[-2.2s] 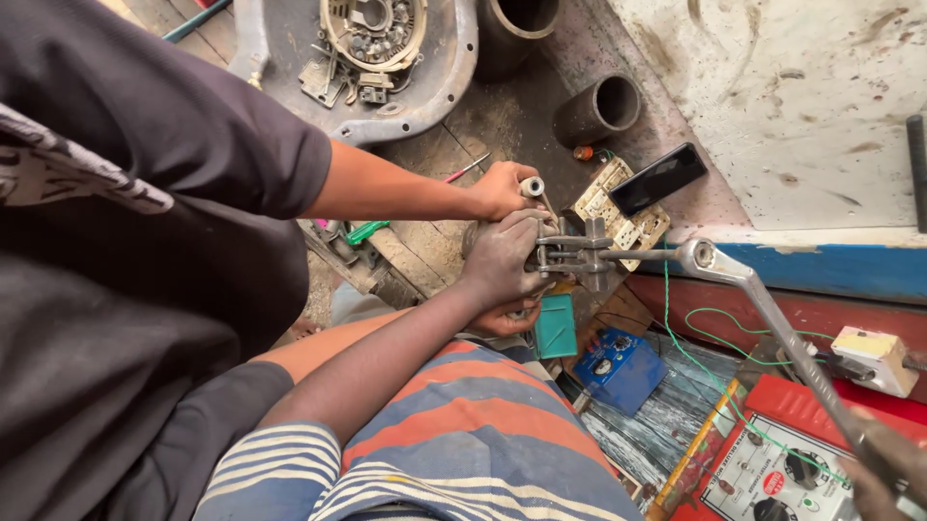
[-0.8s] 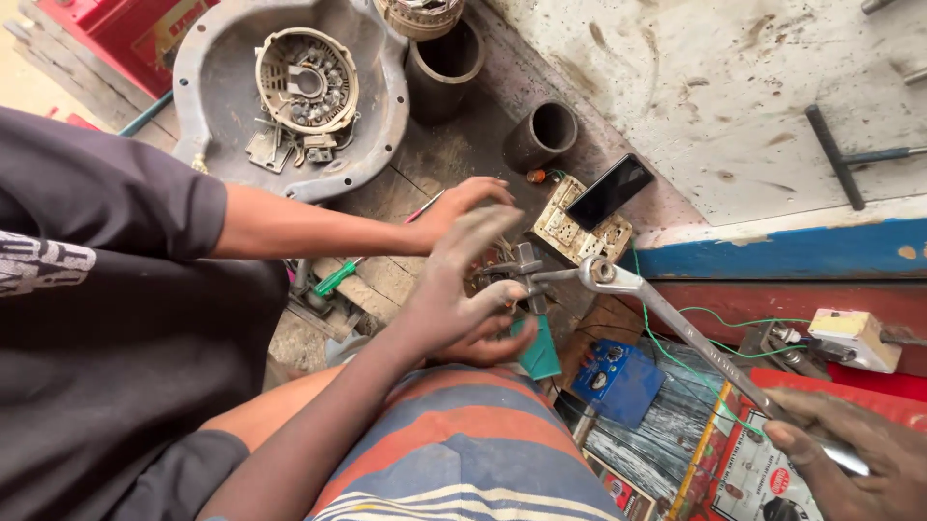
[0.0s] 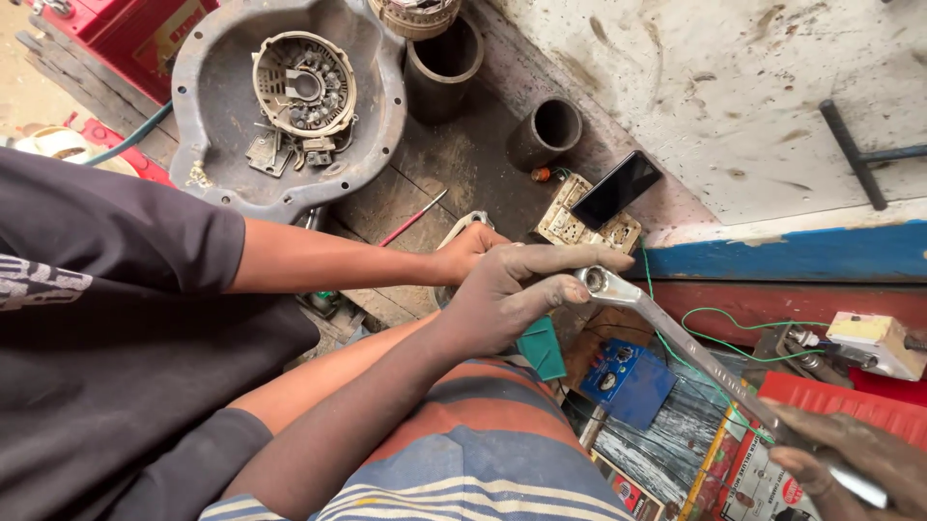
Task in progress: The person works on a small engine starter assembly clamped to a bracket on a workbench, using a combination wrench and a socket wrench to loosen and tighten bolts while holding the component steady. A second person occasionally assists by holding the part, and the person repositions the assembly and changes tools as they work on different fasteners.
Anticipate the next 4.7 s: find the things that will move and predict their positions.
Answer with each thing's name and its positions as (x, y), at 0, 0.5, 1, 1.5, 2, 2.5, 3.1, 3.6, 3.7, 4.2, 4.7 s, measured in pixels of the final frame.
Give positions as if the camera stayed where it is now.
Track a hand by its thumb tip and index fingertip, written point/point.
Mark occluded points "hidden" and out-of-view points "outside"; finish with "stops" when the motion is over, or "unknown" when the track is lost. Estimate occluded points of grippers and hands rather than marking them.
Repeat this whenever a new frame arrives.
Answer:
large offset ring wrench: (727, 379) (677, 264) (613, 118) (634, 122) (683, 114) (670, 110) (678, 114) (709, 115) (698, 103) (708, 164) (721, 246)
metal bearing puller: (526, 271) (526, 271) (526, 271) (526, 271) (526, 271) (526, 271) (518, 261) (513, 260) (511, 259) stops
left hand: (586, 292)/(618, 262) (574, 307)/(608, 259) (579, 304)/(602, 275) (473, 254)/(476, 244) (463, 300)/(468, 274) (501, 334)/(475, 268) (521, 304)/(478, 276) (504, 283)/(480, 286) (505, 282)/(479, 287) (509, 279)/(480, 282) (502, 275)/(484, 266)

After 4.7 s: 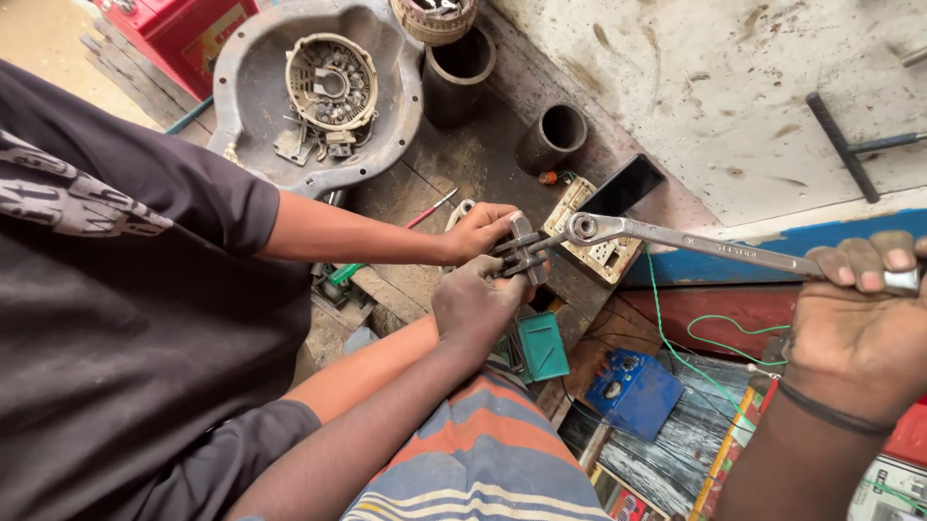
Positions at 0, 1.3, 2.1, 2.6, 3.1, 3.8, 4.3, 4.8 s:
large offset ring wrench: (739, 252) (522, 312) (668, 167) (706, 130) (762, 192) (731, 149) (716, 185) (683, 156)
metal bearing puller: (529, 250) (541, 242) (523, 256) (522, 255) (525, 258) (529, 258) (568, 265) (566, 254)
left hand: (522, 271)/(504, 263) (535, 270)/(515, 256) (518, 281)/(474, 262) (517, 278)/(488, 265) (513, 279)/(484, 254) (521, 287)/(514, 253) (594, 289)/(595, 252) (547, 246)/(554, 231)
right hand: outside/(910, 281) (384, 472)/(389, 425) unknown

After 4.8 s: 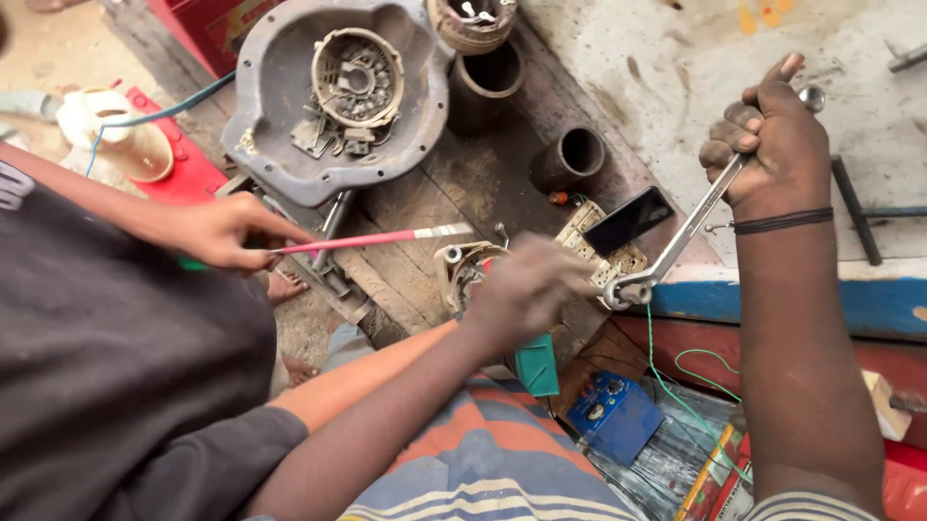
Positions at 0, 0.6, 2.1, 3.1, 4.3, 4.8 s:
large offset ring wrench: (710, 200) (702, 195) (684, 187) (670, 135) hidden hidden
metal bearing puller: (594, 291) (591, 297) (583, 307) (535, 284) (548, 287) (577, 292)
left hand: (572, 278)/(581, 264) (611, 318)/(616, 284) (604, 323)/(610, 294) (521, 320)/(485, 260) (560, 255)/(572, 250) (601, 318)/(575, 310)
right hand: (775, 64)/(759, 88) (765, 42)/(742, 80) (715, 14)/(700, 53) outside/(686, 4) unknown

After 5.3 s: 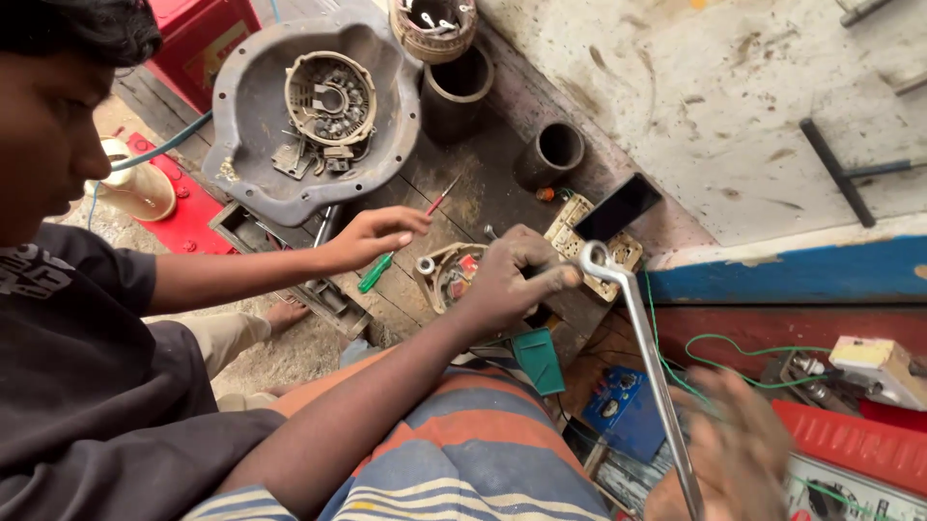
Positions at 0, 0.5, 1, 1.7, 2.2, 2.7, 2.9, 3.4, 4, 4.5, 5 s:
large offset ring wrench: hidden (767, 369) (542, 300) (530, 227) stops
metal bearing puller: (547, 269) (567, 270) (540, 265) (512, 260) (520, 255) (528, 256) (528, 252) (520, 260) (524, 262) (530, 265) (519, 261)
alternator housing assembly: (458, 278) (458, 278) (458, 278) (458, 278) (458, 278) (482, 282) (479, 276) (476, 278) (485, 284) stops
left hand: (576, 281)/(555, 280) (585, 278)/(561, 273) (566, 257)/(532, 280) (505, 257)/(504, 218) (497, 290)/(497, 221) (507, 292)/(507, 241) (502, 286)/(502, 249) (495, 288)/(502, 262) (503, 297)/(503, 261) (506, 300)/(506, 252) (509, 288)/(505, 254)

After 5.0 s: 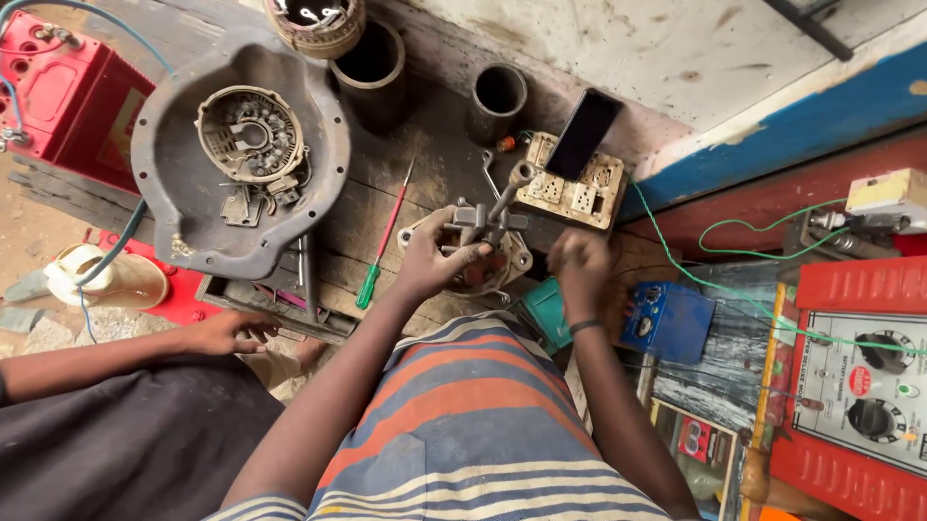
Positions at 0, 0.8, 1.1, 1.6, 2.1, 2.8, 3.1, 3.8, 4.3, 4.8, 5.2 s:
metal bearing puller: (488, 220) (484, 211) (470, 207) (484, 217) (489, 213) (489, 216) (485, 221) (490, 227) (487, 216) stops
alternator housing assembly: (472, 256) (498, 255) (480, 252) (483, 258) (468, 251) (436, 233) (431, 230) (453, 244) (469, 252) stops
small combination wrench: (497, 297) (520, 279) (528, 274) (513, 296) hidden hidden hidden hidden hidden hidden hidden
left hand: (486, 251)/(473, 219) (475, 259)/(463, 193) (483, 267)/(476, 223) (490, 271)/(485, 232) (487, 271)/(485, 240) (492, 238)/(483, 231) (501, 245)/(484, 231) (504, 251)/(481, 237) (503, 239)/(482, 235) stops
right hand: (571, 236)/(563, 239) (491, 270)/(500, 248) (534, 282)/(531, 286) (531, 260)/(519, 270) (525, 246)/(510, 264) (516, 251)/(500, 263) (509, 248)/(503, 269) (511, 254)/(502, 263) (535, 249)/(522, 270) (518, 240)/(517, 274) (511, 240)/(505, 273)

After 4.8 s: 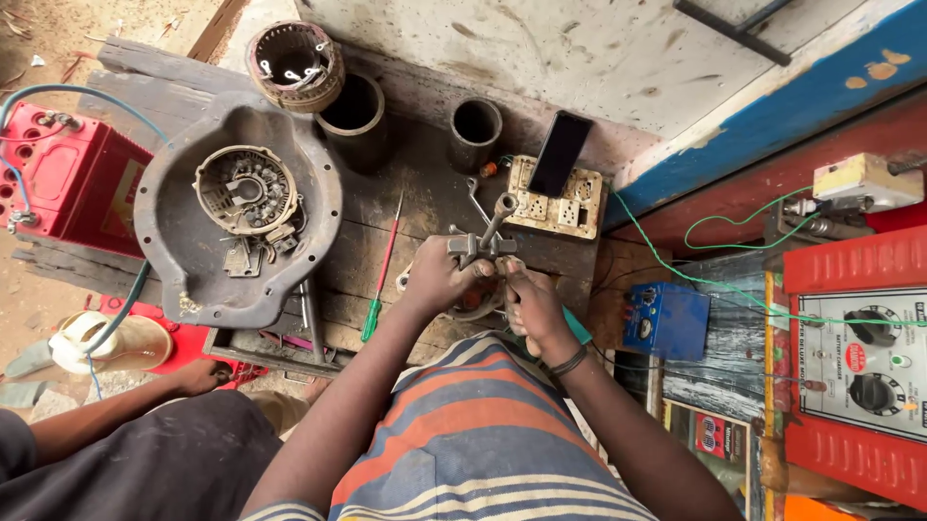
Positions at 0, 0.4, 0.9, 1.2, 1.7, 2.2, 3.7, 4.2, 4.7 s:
right hand: (513, 265)/(515, 297) (506, 266)/(504, 298) (502, 290)/(496, 301) (500, 323)/(499, 308) (494, 306)/(494, 275) (501, 279)/(504, 273) (506, 295)/(490, 284) (498, 312)/(504, 304) (508, 288)/(504, 280)

